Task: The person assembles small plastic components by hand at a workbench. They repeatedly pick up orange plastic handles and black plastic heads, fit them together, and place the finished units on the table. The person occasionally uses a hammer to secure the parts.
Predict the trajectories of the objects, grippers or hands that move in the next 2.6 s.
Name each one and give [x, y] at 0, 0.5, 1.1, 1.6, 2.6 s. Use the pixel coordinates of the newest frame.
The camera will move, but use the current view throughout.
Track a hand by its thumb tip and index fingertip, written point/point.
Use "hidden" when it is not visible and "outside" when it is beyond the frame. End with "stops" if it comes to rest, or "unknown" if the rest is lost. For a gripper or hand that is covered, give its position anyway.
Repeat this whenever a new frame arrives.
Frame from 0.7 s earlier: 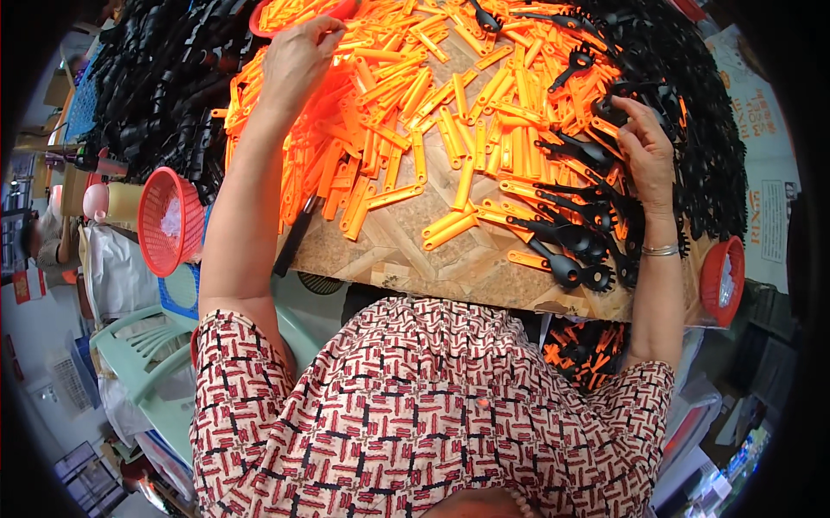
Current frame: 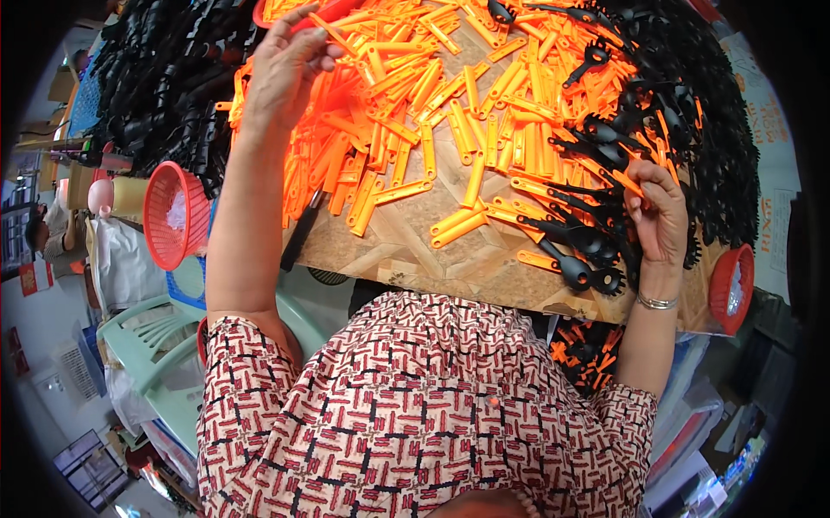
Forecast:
orange plastic handle: [629, 184] [632, 192] [571, 210] [493, 215] [486, 189]
orange plastic handle: [402, 192] [402, 192] [451, 175] [488, 186] [469, 187]
left hand: [317, 30]/[318, 13] [338, 58]/[335, 27] [445, 168]/[457, 156] [509, 196]/[513, 190] [487, 188]/[485, 191]
right hand: [644, 186]/[638, 167] [642, 198]/[633, 170] [592, 209]/[584, 180] [525, 221]/[524, 209] [638, 109]/[644, 96]

